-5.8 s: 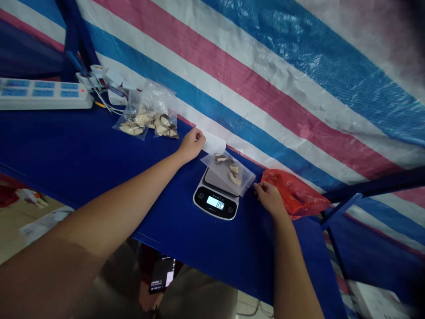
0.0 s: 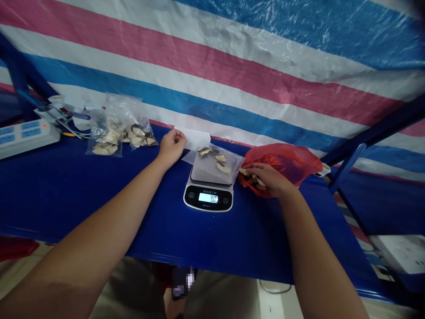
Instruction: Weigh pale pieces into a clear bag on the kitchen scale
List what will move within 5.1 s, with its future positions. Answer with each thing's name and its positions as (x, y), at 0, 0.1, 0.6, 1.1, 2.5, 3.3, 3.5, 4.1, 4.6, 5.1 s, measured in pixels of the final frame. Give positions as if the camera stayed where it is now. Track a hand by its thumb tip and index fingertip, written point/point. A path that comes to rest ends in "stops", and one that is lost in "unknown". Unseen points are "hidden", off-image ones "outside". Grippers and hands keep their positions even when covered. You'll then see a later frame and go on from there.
red plastic bag: (282, 166) (282, 164) (303, 164) (307, 168) (285, 165) (294, 164) stops
pale dried slice: hidden hidden hidden hidden (250, 187) (250, 187) (250, 187) (250, 187) (248, 186) (255, 180)
dark dried slice: hidden hidden hidden hidden hidden (278, 160) (268, 156) (227, 164) stops
right hand: (246, 170)/(243, 172) (256, 167)/(253, 168) (275, 161)/(272, 165) (270, 167)/(272, 167) (256, 174)/(247, 169) (279, 159)/(278, 159) (268, 155)/(271, 153) (239, 166)/(244, 163) (245, 189)/(251, 185) (253, 185)/(254, 187)

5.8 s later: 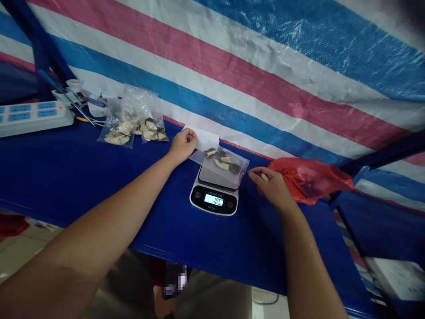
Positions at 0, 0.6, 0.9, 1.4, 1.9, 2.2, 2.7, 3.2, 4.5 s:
red plastic bag: (308, 179) (308, 179) (308, 179) (308, 179) (308, 179) (308, 179) (313, 179) (289, 176) (282, 171)
pale dried slice: (265, 177) (268, 173) (273, 175) (261, 176) (272, 174) hidden hidden hidden hidden
dark dried slice: (234, 168) (244, 167) (250, 171) (232, 170) stops
right hand: (249, 173)/(248, 176) (249, 169)/(252, 174) (255, 172)/(258, 176) (245, 170)/(245, 174) (258, 165)/(259, 172) (286, 163)/(283, 166) (268, 174)/(267, 173) (248, 181)/(244, 171) (245, 174)/(241, 178)

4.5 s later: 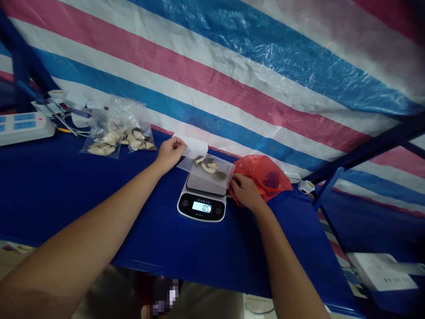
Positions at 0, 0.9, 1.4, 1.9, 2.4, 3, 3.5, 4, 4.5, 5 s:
clear plastic bag: (209, 169) (209, 169) (209, 169) (209, 169) (223, 156) (129, 117) (137, 135) (137, 147) (144, 142) (163, 155)
red plastic bag: (260, 176) (260, 182) (270, 182) (279, 179) (277, 181) (277, 181) (276, 183) (275, 182) (274, 183) (271, 186)
left hand: (186, 147)/(183, 147) (186, 147)/(183, 147) (186, 147)/(183, 148) (217, 167)/(217, 148) (232, 175)/(241, 138) (160, 100)/(120, 68) (121, 151)/(110, 141) (125, 176)/(119, 167) (154, 160)/(132, 130) (153, 170)/(150, 144)
right hand: (232, 180)/(229, 183) (237, 190)/(231, 191) (252, 185)/(252, 186) (256, 171)/(262, 164) (253, 173)/(255, 169) (251, 175)/(253, 174) (251, 177)/(252, 176) (250, 174)/(251, 176) (250, 176)/(251, 177) (251, 179)/(251, 180)

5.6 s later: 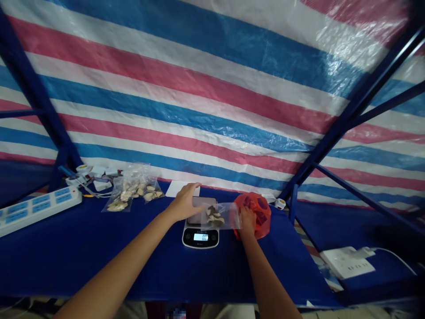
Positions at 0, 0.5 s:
left hand: (205, 205)/(204, 185) (172, 218)/(171, 213)

